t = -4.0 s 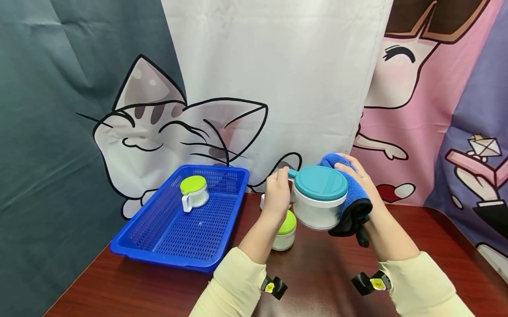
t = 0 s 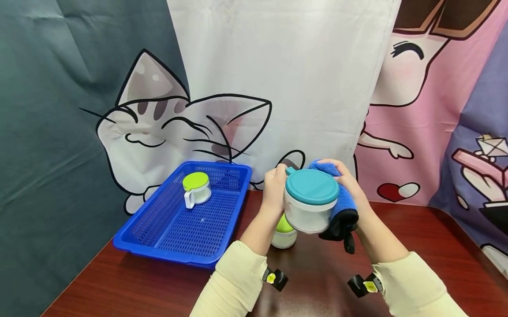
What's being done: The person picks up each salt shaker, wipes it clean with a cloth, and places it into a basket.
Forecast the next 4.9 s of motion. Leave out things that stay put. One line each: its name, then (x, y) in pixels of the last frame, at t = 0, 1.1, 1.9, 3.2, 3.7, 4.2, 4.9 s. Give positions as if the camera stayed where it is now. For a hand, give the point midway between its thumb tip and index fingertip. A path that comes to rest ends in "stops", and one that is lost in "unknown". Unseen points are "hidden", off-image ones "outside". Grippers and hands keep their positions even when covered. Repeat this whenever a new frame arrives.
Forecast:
salt shaker with teal lid: (310, 200) (319, 178) (320, 170) (323, 199) (320, 209) (315, 207) (312, 201)
blue cloth with black trim: (343, 203) (343, 179) (348, 175) hidden (353, 206) (349, 207) (346, 205)
left hand: (286, 176) (292, 175) (319, 192) (292, 184) (291, 183) (289, 181) (286, 176)
right hand: (325, 170) (359, 159) (362, 157) unknown

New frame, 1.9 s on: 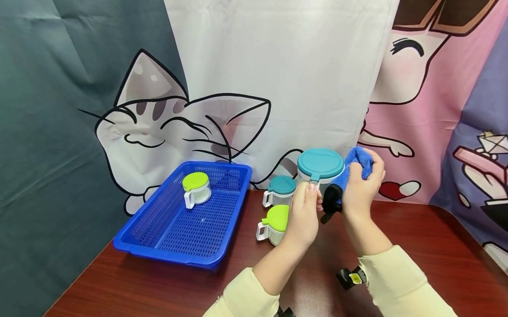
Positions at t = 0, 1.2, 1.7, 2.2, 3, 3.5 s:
salt shaker with teal lid: (320, 170) (323, 199) (320, 208) (315, 207) (312, 201) (298, 181)
blue cloth with black trim: (348, 174) hidden (353, 206) (349, 207) (346, 204) (344, 199)
left hand: (318, 192) (291, 183) (291, 183) (288, 181) (286, 176) (268, 162)

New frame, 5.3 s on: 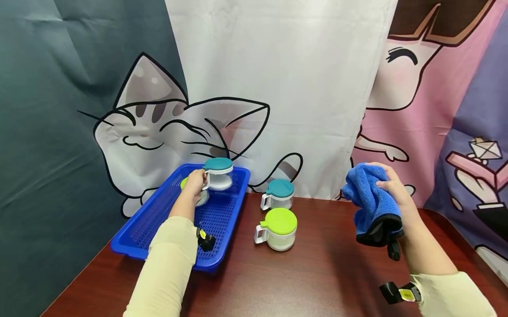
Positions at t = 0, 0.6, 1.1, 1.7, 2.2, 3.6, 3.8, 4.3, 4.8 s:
salt shaker with teal lid: (218, 173) (222, 187) (224, 189) stops
blue cloth with black trim: (374, 204) (378, 208) (380, 211) (382, 213) (377, 211) (378, 211) stops
left hand: (203, 175) (208, 187) (211, 192) (211, 198) (210, 199) (259, 205) (256, 211) (256, 215) (250, 213)

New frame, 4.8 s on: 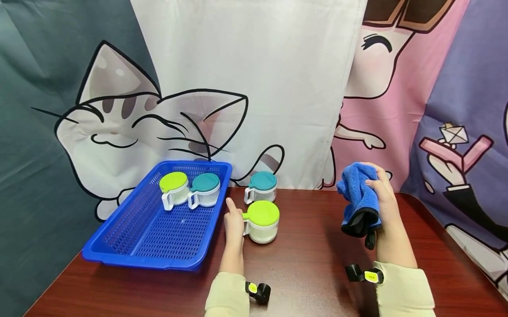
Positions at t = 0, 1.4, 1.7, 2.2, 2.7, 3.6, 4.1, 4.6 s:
salt shaker with green lid: (263, 222) (288, 186) (294, 189) (292, 192) (292, 198) (291, 193) (288, 199) (292, 193)
blue cloth with black trim: (360, 199) (342, 183) (335, 174) (311, 182) (305, 189) (314, 187) (304, 191) (318, 185)
left hand: (232, 209) (265, 188) (271, 190) (276, 191) (279, 191) (272, 190) stops
right hand: (367, 171) (341, 152) (322, 146) (293, 160) (283, 169) (291, 168) (281, 170) (296, 164)

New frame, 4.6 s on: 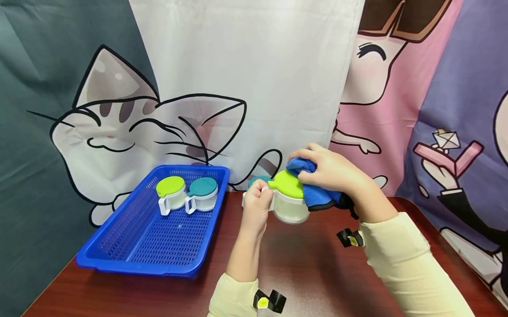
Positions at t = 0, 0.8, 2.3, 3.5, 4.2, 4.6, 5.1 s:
salt shaker with green lid: (291, 196) (283, 202) (287, 171) (289, 169) (291, 178) (296, 185) (299, 186)
blue cloth with black trim: (317, 188) (297, 194) (309, 181) (312, 177) (319, 177) (324, 179) (325, 181)
left hand: (269, 194) (270, 193) (280, 187) (285, 190) (275, 191) stops
right hand: (295, 168) (277, 172) (326, 161) (329, 158) (329, 152) stops

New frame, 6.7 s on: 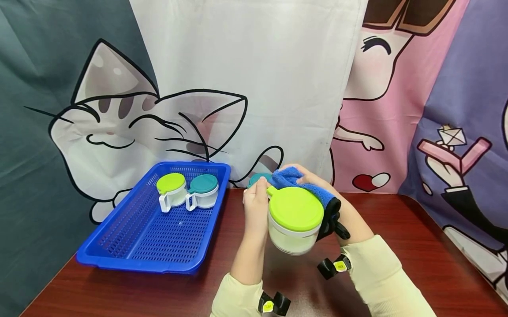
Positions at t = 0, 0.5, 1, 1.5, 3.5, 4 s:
salt shaker with green lid: (294, 219) (281, 218) (285, 219) (289, 217) (292, 216) (272, 199)
blue cloth with black trim: (321, 198) (320, 210) (320, 209) (322, 207) (321, 202) (298, 202)
left hand: (267, 187) (256, 184) (259, 186) (260, 186) (260, 188) (239, 185)
right hand: (287, 176) (291, 182) (284, 178) (286, 181) (288, 181) (300, 173)

